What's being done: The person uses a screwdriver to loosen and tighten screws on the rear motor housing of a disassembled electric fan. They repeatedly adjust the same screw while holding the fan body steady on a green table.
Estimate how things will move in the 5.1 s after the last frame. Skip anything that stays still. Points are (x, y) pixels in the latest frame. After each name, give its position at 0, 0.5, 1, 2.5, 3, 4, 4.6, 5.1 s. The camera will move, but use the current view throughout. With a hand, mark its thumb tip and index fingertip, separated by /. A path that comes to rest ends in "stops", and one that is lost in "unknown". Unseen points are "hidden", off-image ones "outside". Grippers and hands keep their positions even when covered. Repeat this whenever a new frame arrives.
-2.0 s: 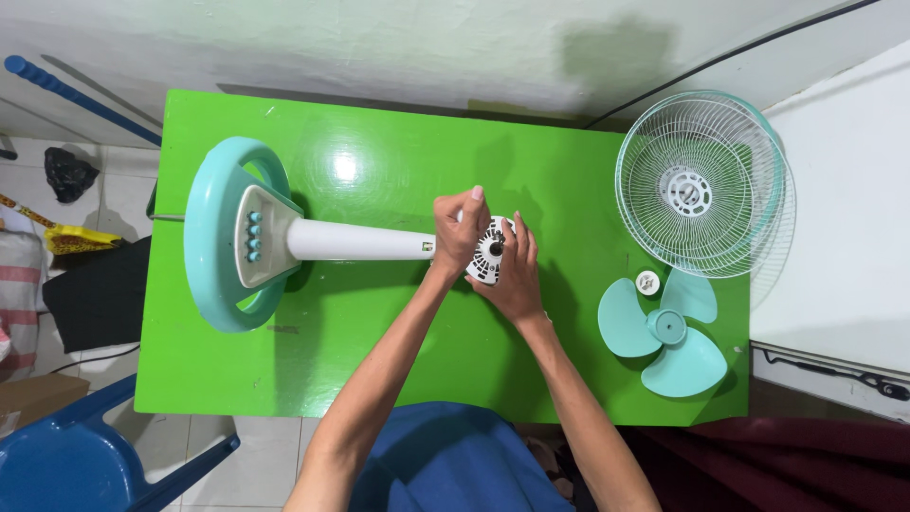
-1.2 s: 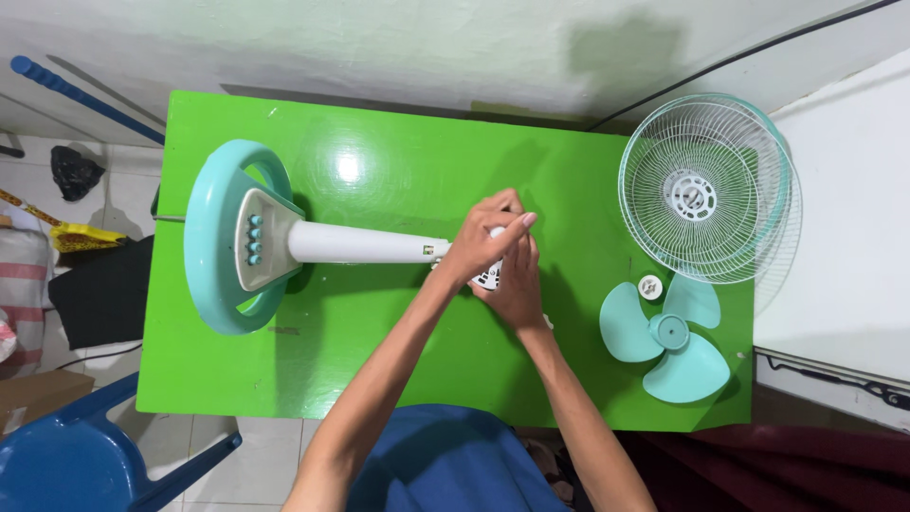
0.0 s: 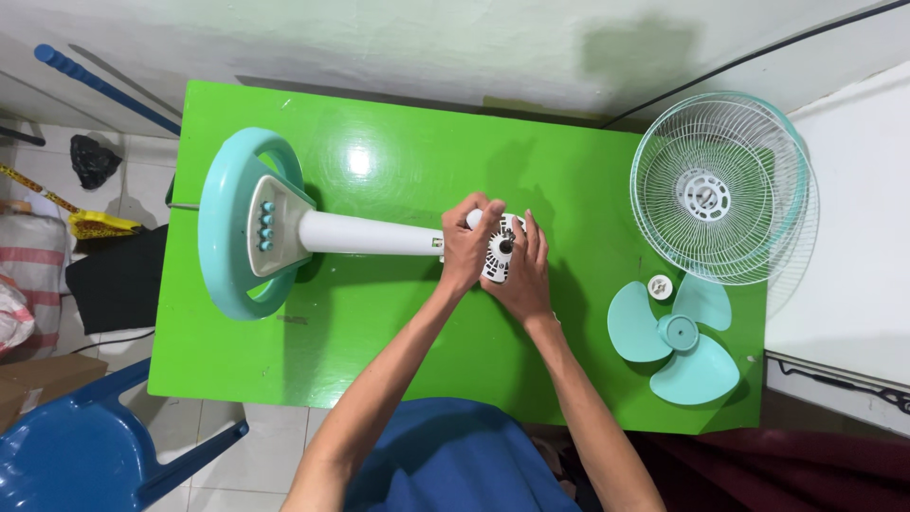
screwdriver with stars-and-stripes handle: (476, 225) (505, 241) (494, 237) (504, 234) (485, 226) (494, 235) (507, 234) (511, 237)
left hand: (500, 202)/(495, 225) (535, 220)/(517, 254) (505, 207)/(501, 239) (528, 228)/(522, 231) (505, 200)/(494, 229) (513, 204)/(520, 246) (508, 196)/(515, 236) (423, 260)/(414, 224)
right hand: (485, 271)/(517, 221) (476, 276)/(512, 221) (475, 273)/(522, 215) (495, 236)/(499, 229) (481, 248)/(483, 233) (489, 241)/(500, 225) (489, 248)/(511, 192) (488, 247)/(498, 226)

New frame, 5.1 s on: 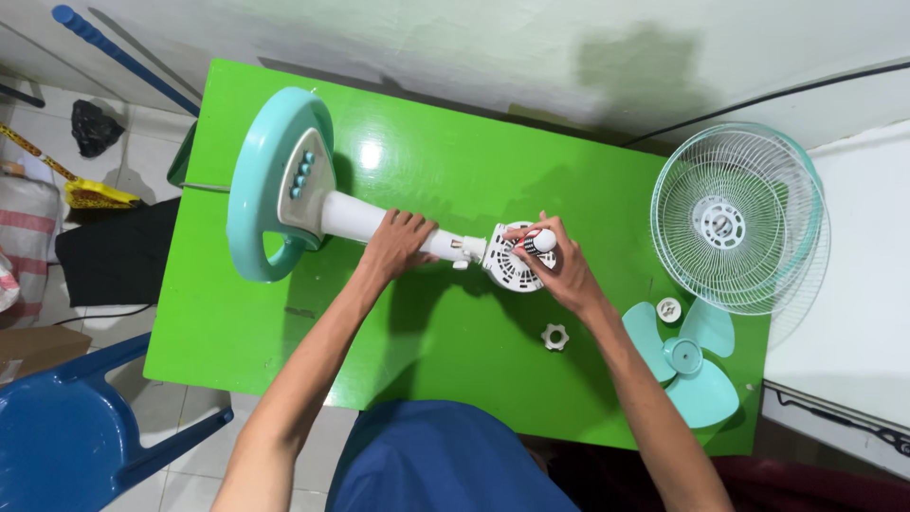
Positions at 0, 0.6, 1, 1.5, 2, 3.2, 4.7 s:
screwdriver with stars-and-stripes handle: (537, 243) (545, 240) (532, 241) (542, 238) (516, 230) (535, 231) (510, 234)
right hand: (514, 251)/(526, 232) (529, 237)/(541, 232) (510, 229)/(511, 237) (538, 210)/(536, 225) (501, 206)/(508, 216) (533, 207)/(531, 222) (506, 227)/(503, 232)

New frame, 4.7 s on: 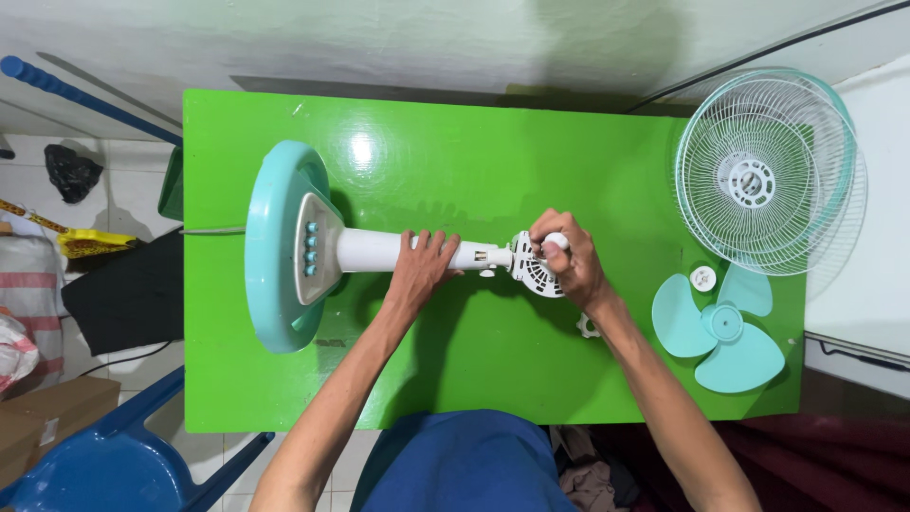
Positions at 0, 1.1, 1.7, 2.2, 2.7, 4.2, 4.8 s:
screwdriver with stars-and-stripes handle: (550, 247) (578, 262) (587, 253) (585, 258) (578, 256) (579, 260) (588, 243)
left hand: (460, 273)/(451, 236) (463, 272)/(454, 235) (468, 270)/(456, 234) (538, 297)/(546, 223) (539, 289)/(535, 218) stops
right hand: (547, 243)/(541, 244) (572, 242)/(560, 253) (584, 226)/(573, 247) (581, 231)/(568, 252) (565, 263)/(569, 244) (566, 248)/(583, 245) (550, 245)/(578, 246)

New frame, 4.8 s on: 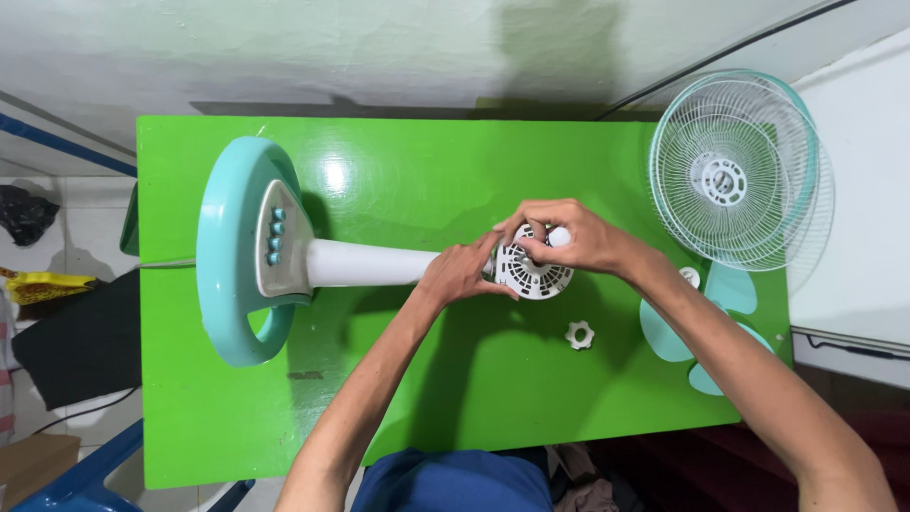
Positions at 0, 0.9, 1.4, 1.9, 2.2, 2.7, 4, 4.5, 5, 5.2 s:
screwdriver with stars-and-stripes handle: (552, 242) (533, 249) (528, 249) (537, 240) (547, 242) (608, 257) (590, 307) (634, 278) (591, 267) (586, 267)
left hand: (514, 299)/(499, 226) (518, 294)/(503, 225) (514, 286)/(502, 226) (507, 290)/(501, 225) (510, 292)/(498, 225) (515, 296)/(506, 227) (537, 302)/(534, 225) (541, 300)/(540, 223) (545, 300)/(542, 219) (535, 307)/(544, 220)
right hand: (515, 245)/(543, 246) (516, 225)/(519, 257) (516, 218)/(515, 253) (539, 204)/(519, 226) (563, 200)/(535, 227) (691, 228)/(655, 259) (565, 257)/(565, 259) (677, 234)/(652, 245) (615, 228)/(595, 240) (610, 225)/(590, 239)

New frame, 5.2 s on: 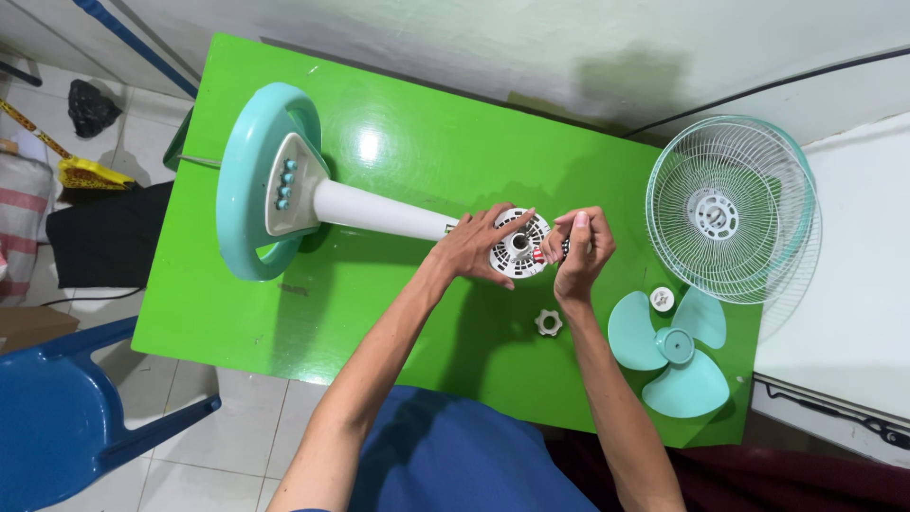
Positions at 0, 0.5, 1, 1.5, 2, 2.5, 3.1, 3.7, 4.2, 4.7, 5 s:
screwdriver with stars-and-stripes handle: (553, 252) (553, 250) (555, 250) (560, 253) (562, 255) (573, 261) (566, 258) (557, 251) (547, 250) (557, 249) (555, 251)
left hand: (506, 292)/(532, 211) (507, 288)/(532, 212) (510, 290)/(533, 212) (522, 279)/(535, 214) (516, 269)/(533, 215) (516, 267)/(532, 215) (515, 263)/(531, 213) (516, 261)/(531, 214) (506, 267)/(530, 212) stops
right hand: (582, 216)/(563, 227) (581, 216)/(561, 227) (579, 217)/(560, 226) (594, 217)/(573, 228) (600, 219)/(579, 228) (618, 224)/(597, 234) (612, 222)/(589, 231) (595, 216)/(573, 227) (572, 215)/(553, 226) (595, 214)/(574, 225) (593, 214)/(570, 225)

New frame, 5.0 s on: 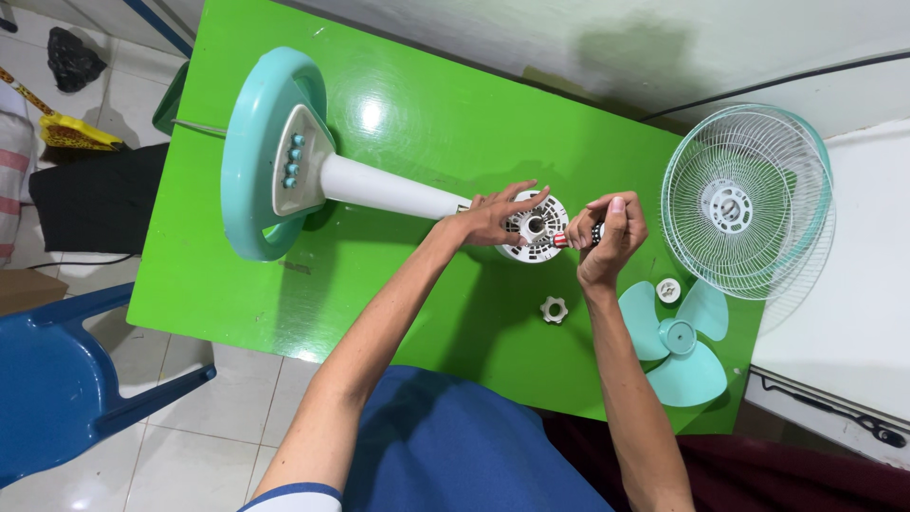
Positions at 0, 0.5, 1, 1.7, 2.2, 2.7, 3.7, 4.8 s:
screwdriver with stars-and-stripes handle: (577, 238) (567, 234) (561, 237) (575, 241) (575, 245) (586, 246) (573, 243) (537, 245)
left hand: (522, 251)/(548, 195) (522, 247)/(547, 192) (519, 249)/(542, 192) (513, 269)/(518, 188) (522, 245)/(517, 181) (520, 245)/(516, 184) (520, 244)/(515, 184) (503, 261)/(514, 187)
right hand: (620, 201)/(594, 211) (566, 214)/(565, 218) (538, 241)/(566, 220) (565, 232)/(595, 228) (568, 239)/(595, 229) (590, 239)/(613, 232) (571, 236)/(594, 229) (522, 249)/(541, 234)

